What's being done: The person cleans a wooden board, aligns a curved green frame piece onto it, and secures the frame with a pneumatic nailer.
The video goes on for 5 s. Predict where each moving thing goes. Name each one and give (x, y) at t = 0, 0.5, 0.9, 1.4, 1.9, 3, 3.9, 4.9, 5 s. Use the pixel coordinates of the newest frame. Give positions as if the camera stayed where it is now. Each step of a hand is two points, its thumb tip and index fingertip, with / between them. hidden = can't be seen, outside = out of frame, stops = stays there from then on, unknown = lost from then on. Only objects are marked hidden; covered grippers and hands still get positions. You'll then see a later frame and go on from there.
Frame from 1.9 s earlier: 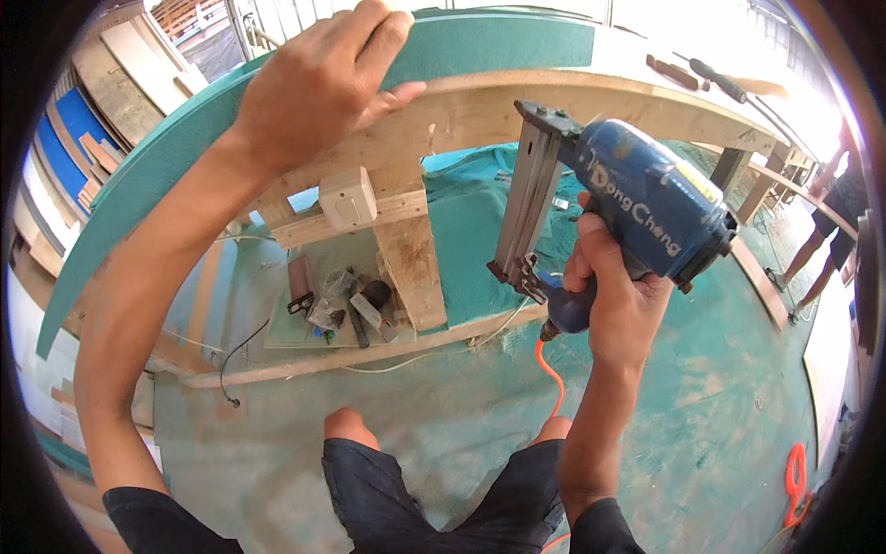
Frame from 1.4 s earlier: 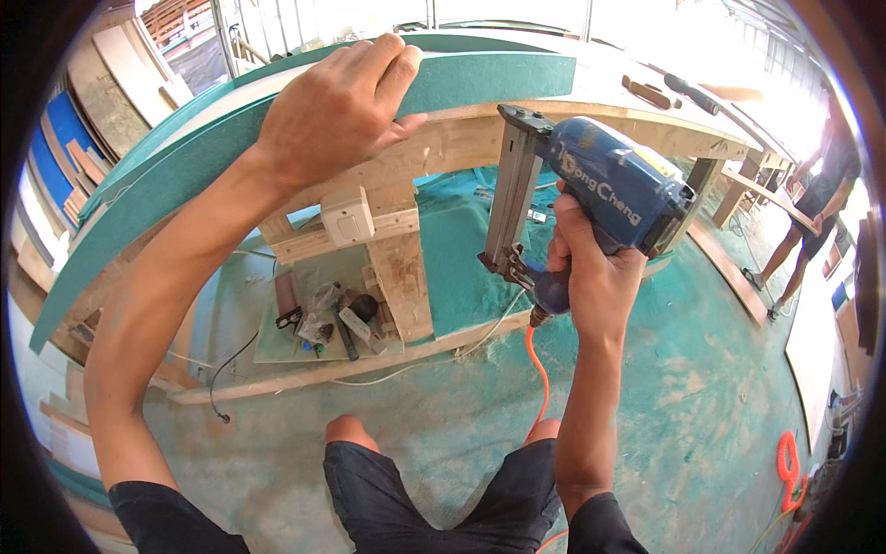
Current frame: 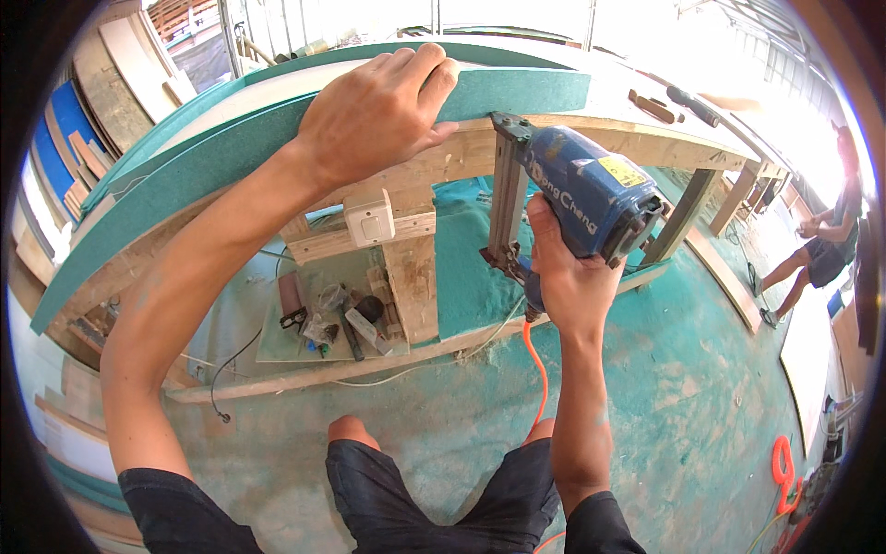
blue pneumatic nailer: (568, 194) (566, 196) (572, 251) (581, 289) (531, 283) (465, 230) (448, 222) (434, 223) (487, 264)
long green frame strip: (270, 136) (274, 131) (266, 136) (235, 148) (222, 156) (234, 135) (208, 154) (199, 161) (203, 161)
boat-shaped wooden board with green rim: (284, 87) (288, 83) (278, 87) (319, 78) hidden hidden hidden (194, 132) (198, 126)
left hand: (442, 126)/(445, 69) (443, 127)/(447, 70) (443, 123)/(445, 67) (305, 155)/(304, 86) (309, 150)/(304, 81) (304, 127)/(292, 90) (311, 129)/(296, 85) (318, 121)/(302, 80) (320, 125)/(306, 83)
right hand: (538, 200)/(546, 201) (537, 202)/(546, 205) (542, 257)/(543, 254) (546, 299)/(548, 283) (496, 292)/(498, 277) (417, 250)/(443, 229) (409, 231)/(427, 233) (400, 246)/(427, 238) (437, 271)/(451, 272)

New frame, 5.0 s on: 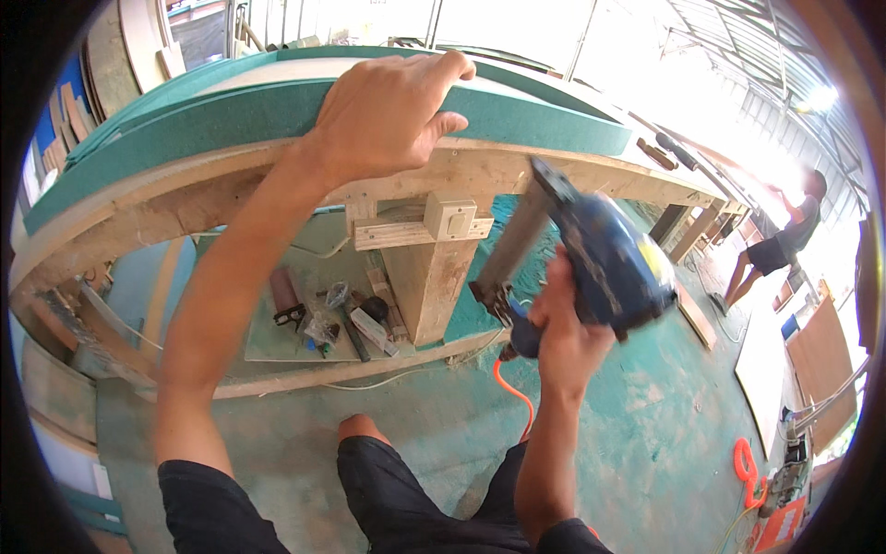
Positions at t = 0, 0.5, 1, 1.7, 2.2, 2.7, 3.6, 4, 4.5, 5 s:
blue pneumatic nailer: (588, 260) (525, 411) (540, 430) (791, 369) (745, 484) (753, 493) (781, 460) (718, 356) (650, 285) (550, 198)
long green frame strip: (305, 111) (435, 107) (438, 122) (276, 208) (239, 211) (222, 231) (333, 386) (333, 454) (297, 481) (181, 343)
boat-shaped wooden board with green rim: (312, 69) (459, 72) (455, 56) (334, 86) (314, 84) (319, 79) (340, 113) (322, 121) (299, 145) (233, 121)
left hand: (456, 117)/(459, 75) (469, 125)/(419, 91) (478, 140)/(408, 114) (201, 222)/(201, 147) (205, 234)/(211, 163) (207, 268)/(213, 176) (285, 420)/(214, 299) (260, 499)/(169, 370) (245, 542)/(141, 417) (178, 392)/(129, 298)
right hand: (551, 263)/(551, 266) (508, 420)/(511, 416) (527, 444)/(529, 441) (786, 359)/(781, 369) (754, 455)/(745, 472) (763, 468)/(746, 482) (786, 435)/(775, 451) (711, 337)/(713, 354) (639, 279)/(639, 297) (529, 188)/(536, 218)

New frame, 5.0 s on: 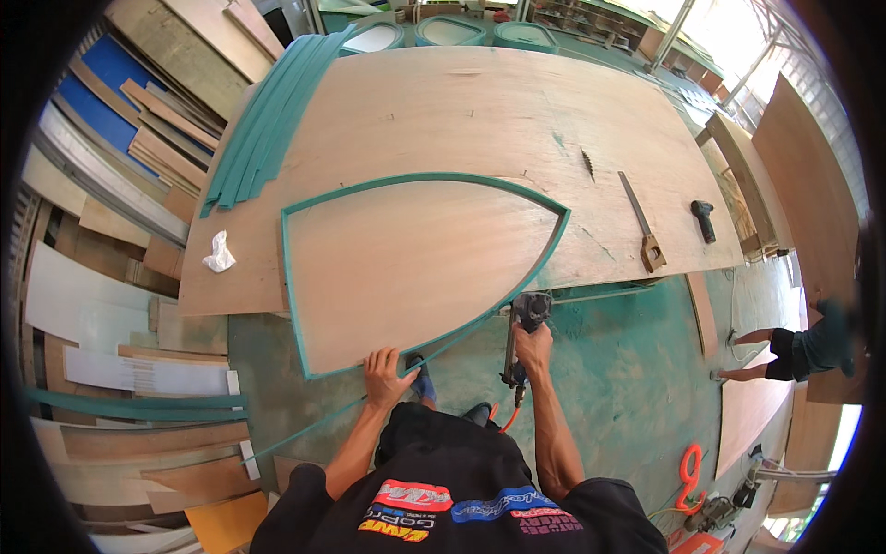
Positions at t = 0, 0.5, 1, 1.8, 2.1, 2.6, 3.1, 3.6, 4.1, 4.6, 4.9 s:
blue pneumatic nailer: (527, 321) (544, 349) (553, 384) (539, 332) (540, 325) (522, 326) (519, 321) (523, 313) stops
long green frame strip: (418, 361) (440, 337) (426, 335) (453, 307) (447, 305) (426, 319) (426, 306) (437, 300) stops
boat-shaped wooden board with green rim: (408, 266) (412, 250) (419, 249) (449, 277) (457, 292) hidden hidden hidden (449, 292) stops
left hand: (415, 371)/(398, 352) (436, 343)/(420, 328) (432, 337)/(417, 325) (420, 327)/(436, 316) (424, 319)/(440, 313) (420, 316)/(443, 316) (409, 312)/(432, 311) stops
right hand: (517, 323)/(523, 323) (533, 351)/(536, 364) (541, 388)/(544, 395) (529, 342)/(529, 341) (529, 328)/(531, 319) (518, 330)/(519, 321) (514, 325)/(514, 314) (515, 314)/(514, 306) stops

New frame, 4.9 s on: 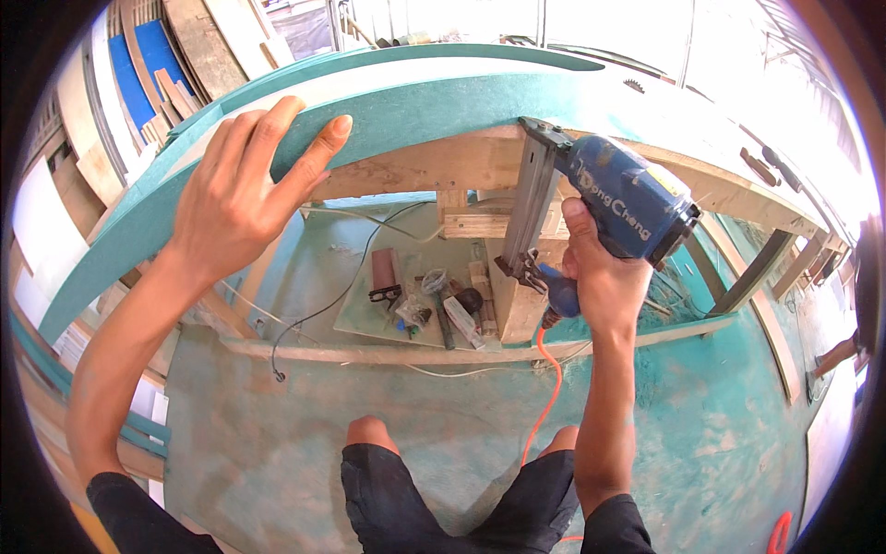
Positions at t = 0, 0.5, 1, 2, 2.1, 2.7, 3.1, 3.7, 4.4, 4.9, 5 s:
blue pneumatic nailer: (602, 205) (585, 203) (574, 222) (504, 229) (506, 230) (502, 242) (505, 247) (454, 256) (493, 307) (511, 312) (517, 329)
long green frame strip: (363, 125) (364, 123) (326, 131) (258, 156) (251, 160) (254, 160) (253, 159) (250, 158) (221, 173) (258, 160) (267, 160)
boat-shaped wooden board with green rim: (374, 76) (351, 76) (342, 74) (307, 89) (300, 93) (305, 93) (310, 92) (301, 95) (304, 90) (338, 83) (345, 83)
left hand: (298, 173)/(343, 121) (300, 163)/(346, 118) (302, 163)/(350, 120) (260, 181)/(299, 148) (239, 176)/(295, 150) (239, 178)/(290, 144) (238, 178)/(290, 145) (232, 182)/(289, 147) (195, 221)/(199, 187) (178, 236)/(178, 198) (177, 240)/(171, 200)
right hand: (570, 201)/(574, 210) (552, 202)/(562, 209) (540, 226)/(558, 220) (454, 248)/(492, 218) (450, 248)/(492, 219) (442, 261)/(478, 243) (436, 263)/(478, 246) (393, 273)/(434, 244) (447, 329)/(468, 310) (485, 328)/(493, 315) (492, 341)/(497, 330)

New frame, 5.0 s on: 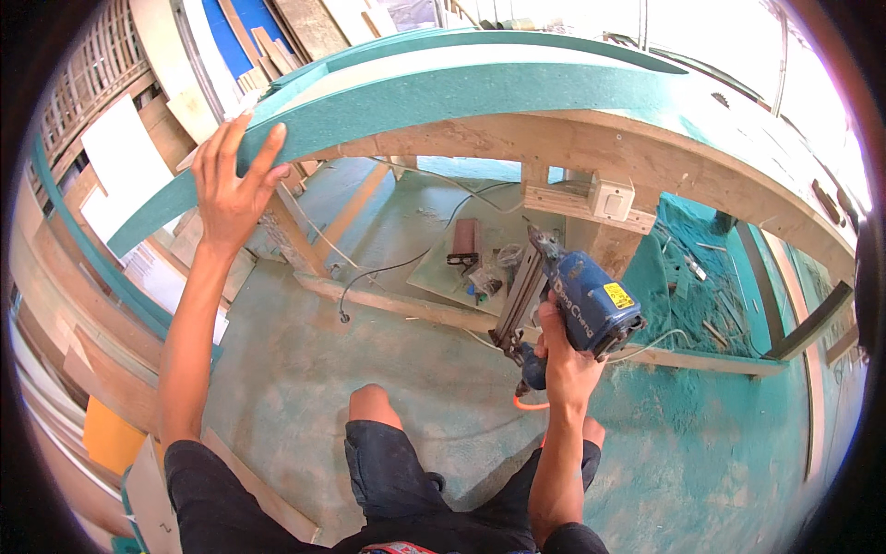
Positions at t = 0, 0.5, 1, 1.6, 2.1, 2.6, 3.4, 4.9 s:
blue pneumatic nailer: (574, 301) (596, 343) (582, 381) (537, 392) (539, 377) (530, 339) (382, 248) (365, 237)
long green frame strip: (381, 108) (395, 107) (395, 107) (395, 107) (395, 107) (323, 121) (259, 141) (248, 141)
boat-shaped wooden board with green rim: (450, 57) (410, 63) (410, 63) (410, 63) (410, 63) (378, 67) hidden hidden
left hand: (283, 167)/(286, 130) (376, 295)/(361, 243) (488, 429)/(460, 384) (399, 347)/(432, 346) (271, 200)/(253, 166) (286, 167)/(290, 141) (262, 146)/(262, 129) (255, 154)/(243, 139)
right hand: (550, 306)/(557, 298) (593, 339)/(582, 335) (587, 375)/(571, 368) (539, 389)/(523, 386) (542, 371)/(526, 372) (527, 346)/(511, 339) (353, 247)/(401, 213) (338, 228)/(378, 221)

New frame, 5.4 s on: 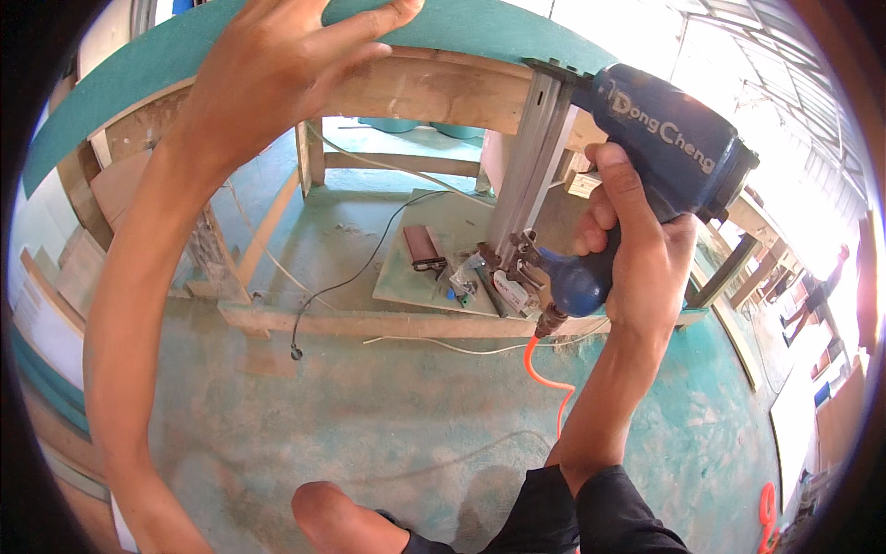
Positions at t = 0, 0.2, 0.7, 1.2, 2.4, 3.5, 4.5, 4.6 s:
blue pneumatic nailer: (637, 159) (636, 159) (623, 169) (562, 147) (505, 146) (463, 132) (590, 226) (604, 245)
long green frame strip: (374, 19) (364, 21) (327, 26) (315, 30) (352, 27) (346, 22) (360, 7) (358, 8)
left hand: (374, 57)/(415, 7) (381, 56)/(418, 5) (332, 57)/(354, 3) (343, 54)/(366, 2) outside outside outside outside
right hand: (610, 145)/(593, 158) (609, 140)/(596, 161) (596, 152)/(581, 158) (524, 126)/(526, 143) (457, 113)/(466, 155) (410, 110)/(433, 150) (556, 208)/(541, 207) (573, 231)/(559, 222)

